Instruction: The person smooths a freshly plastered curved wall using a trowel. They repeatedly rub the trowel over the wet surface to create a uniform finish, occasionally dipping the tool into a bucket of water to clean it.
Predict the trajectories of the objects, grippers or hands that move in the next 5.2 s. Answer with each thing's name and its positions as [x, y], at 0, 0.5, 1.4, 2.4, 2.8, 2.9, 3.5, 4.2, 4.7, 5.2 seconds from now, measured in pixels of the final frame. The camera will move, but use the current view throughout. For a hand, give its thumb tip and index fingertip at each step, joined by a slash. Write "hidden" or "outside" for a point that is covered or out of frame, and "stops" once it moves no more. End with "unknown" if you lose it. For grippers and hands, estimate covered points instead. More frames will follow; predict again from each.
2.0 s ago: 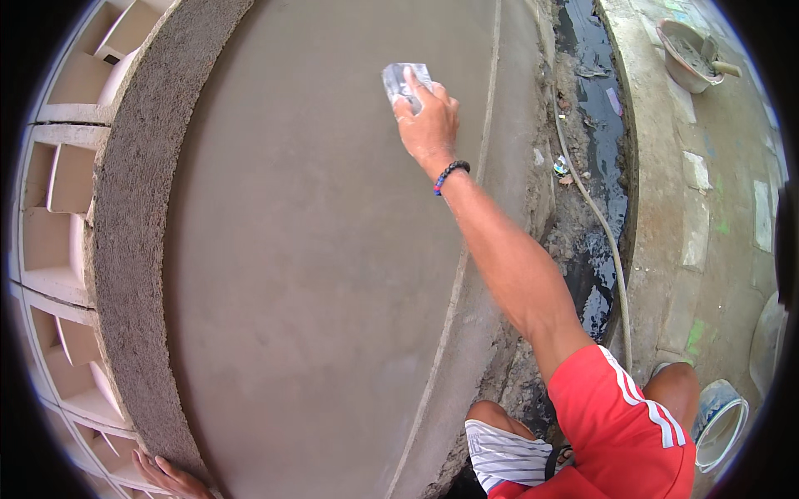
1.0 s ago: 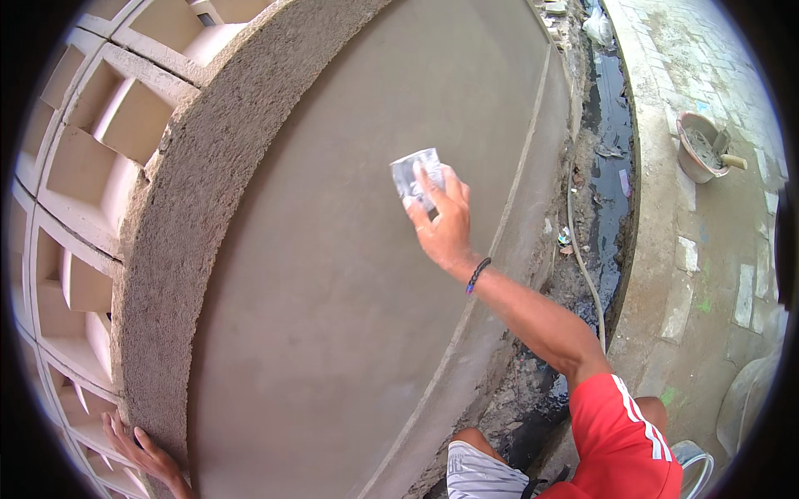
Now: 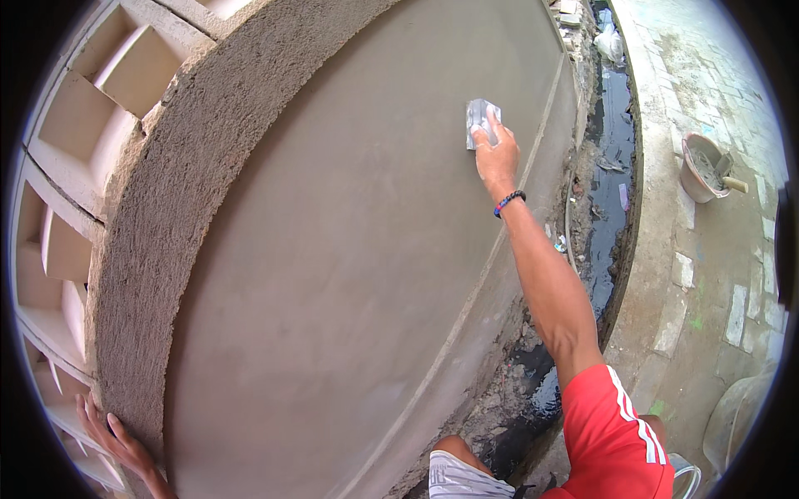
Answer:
small gray block trowel: [483, 124] [448, 228] [314, 220] [380, 68] [291, 172] [297, 189] [252, 268] [246, 286] [252, 340] [296, 260]
right hand: [461, 153]/[474, 127] [430, 238]/[440, 206] [337, 224]/[335, 178] [362, 96]/[399, 47] [290, 205]/[307, 136] [307, 210]/[317, 146] [268, 283]/[259, 233] [260, 304]/[237, 261] [275, 353]/[242, 327] [296, 283]/[280, 238]

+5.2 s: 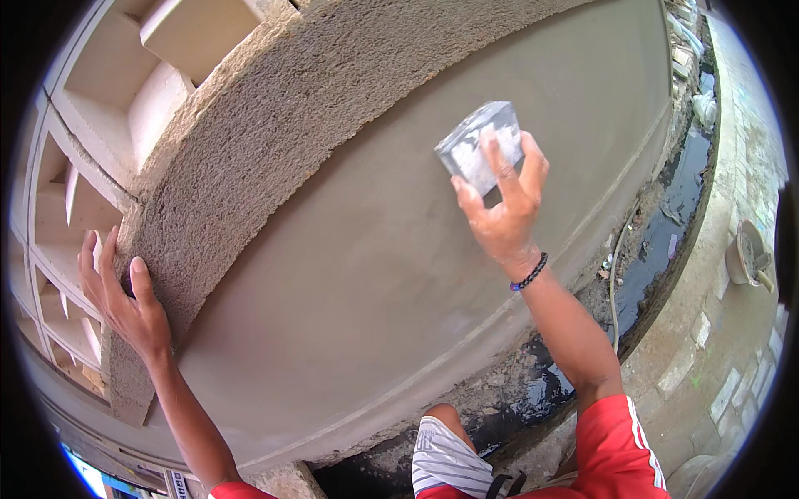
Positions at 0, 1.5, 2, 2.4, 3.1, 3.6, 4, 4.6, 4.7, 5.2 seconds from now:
small gray block trowel: [481, 147] [384, 195] [505, 128] [496, 189] [459, 278] [478, 340] [570, 387] outside hidden hidden
left hand: [140, 259]/[119, 230] [142, 260]/[119, 231] [136, 258]/[114, 230] [131, 260]/[111, 230] [120, 255]/[102, 230] [123, 263]/[104, 234] [141, 294]/[116, 255] unknown
right hand: [460, 170]/[482, 119] [400, 217]/[388, 170] [498, 145]/[524, 101] [492, 198]/[508, 160] [453, 287]/[475, 260] [462, 359]/[495, 333] [607, 396]/[560, 369] unknown

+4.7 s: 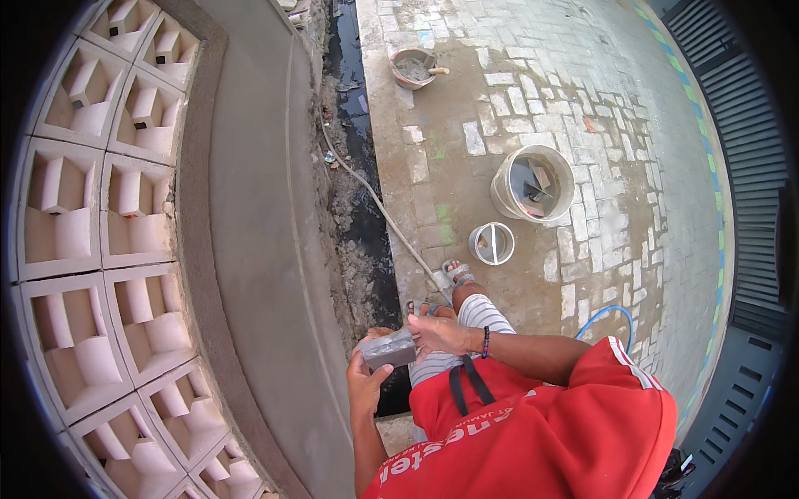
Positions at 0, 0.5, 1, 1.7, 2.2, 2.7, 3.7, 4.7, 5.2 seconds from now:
small gray block trowel: [388, 351] [499, 280] [588, 238] [576, 246] [573, 239] [579, 257] [610, 323] [605, 331] [595, 364]
pink mortar bucket: [413, 69] [413, 69] [413, 69] [413, 69] [417, 70] [434, 84] [465, 184] stops
left hand: [393, 364]/[378, 344] [475, 321]/[447, 289] [500, 231]/[474, 220] [423, 118]/[419, 124] [422, 85]/[421, 89] [435, 88]/[436, 92] [470, 195]/[466, 195] [453, 196]/[445, 196] [463, 204]/[463, 205]
right hand: [411, 324]/[394, 339] [513, 267]/[493, 273] [595, 234]/[588, 235] [561, 234]/[560, 240] [545, 227]/[545, 234] [563, 237]/[562, 241] [611, 324]/[608, 322] [599, 329]/[596, 327] [599, 365]/[599, 362]

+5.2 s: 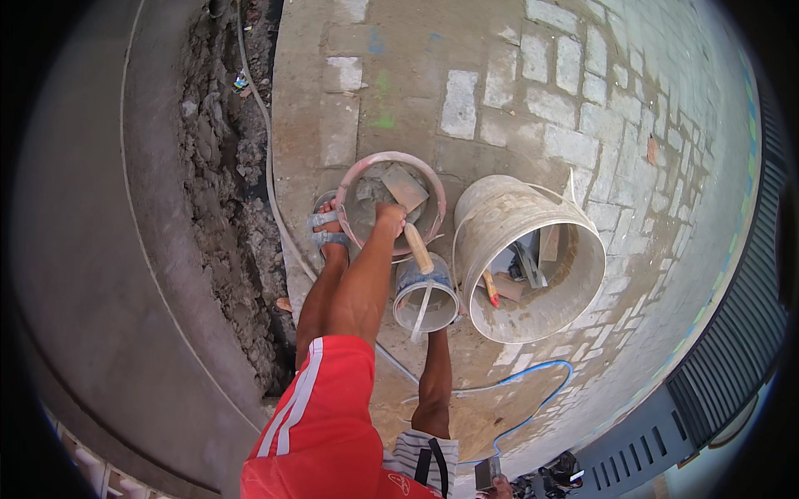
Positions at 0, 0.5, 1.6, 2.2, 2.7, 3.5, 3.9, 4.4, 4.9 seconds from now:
small gray block trowel: [487, 473] [498, 457] [561, 406] [491, 427] [400, 419] [381, 193] [376, 192] [388, 205] [227, 360]
left hand: [406, 204]/[404, 205] [406, 262]/[399, 257] [318, 446]/[294, 427] [120, 440]/[96, 434] [88, 421]/[69, 420] unknown
right hand: [488, 480]/[494, 469] [508, 461]/[502, 456] [570, 403]/[563, 399] [503, 436]/[499, 423] [413, 427]/[411, 412] [381, 200]/[390, 194] [379, 201]/[387, 195] [400, 209]/[393, 213] [238, 362]/[229, 352]

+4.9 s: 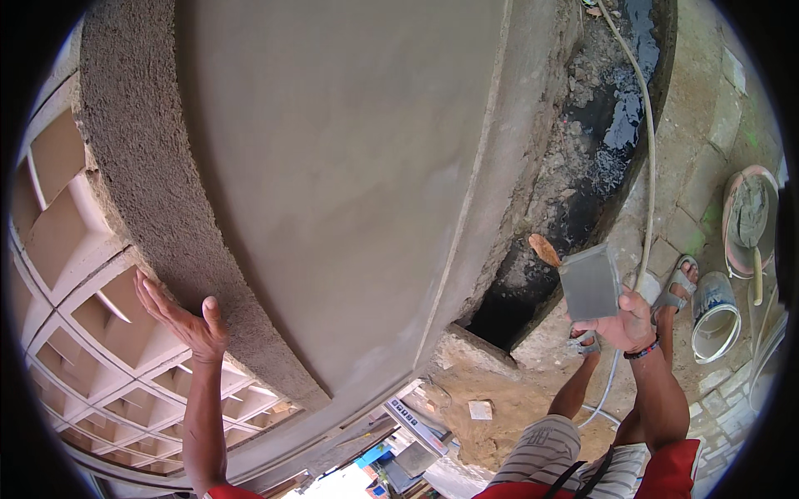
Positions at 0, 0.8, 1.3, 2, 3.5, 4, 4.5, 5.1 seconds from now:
small gray block trowel: [591, 284] [388, 168] [404, 148] [412, 191] [464, 133] [473, 130] [473, 173] [471, 183]
right hand: [627, 298]/[587, 274] [396, 206]/[402, 158] [407, 191]/[414, 138] [415, 224]/[418, 179] [461, 161]/[480, 119] [459, 163]/[483, 120] [492, 196]/[476, 166] [465, 205]/[477, 165]

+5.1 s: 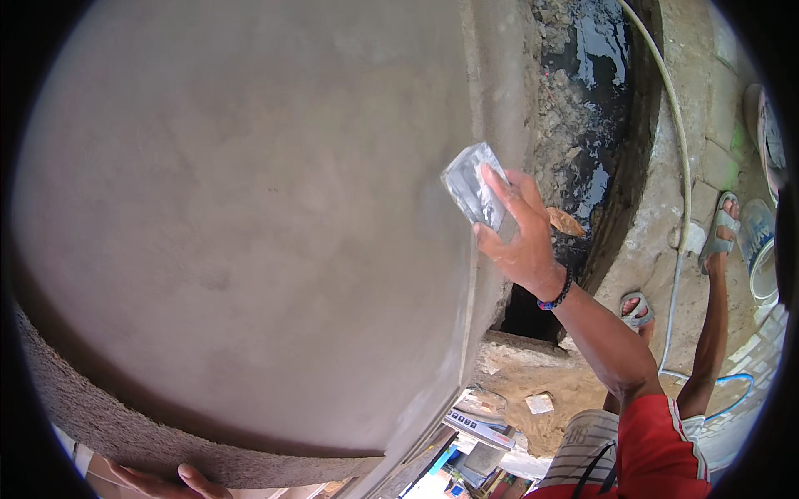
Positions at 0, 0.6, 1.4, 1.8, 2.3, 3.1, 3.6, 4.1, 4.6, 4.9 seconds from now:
small gray block trowel: [479, 191] [476, 153] [378, 178] [294, 119] [88, 74] [195, 63] hidden [122, 68] [93, 75] [85, 86]
left hand: [179, 466]/[111, 463] [175, 469]/[114, 464] [189, 470]/[115, 465] [202, 457]/[123, 461] [203, 447]/[125, 454] unknown
right hand: [479, 223]/[481, 163] [462, 185]/[488, 125] [360, 233]/[359, 161] [284, 220]/[260, 127] [95, 169]/[95, 53] [162, 143]/[192, 39] unknown

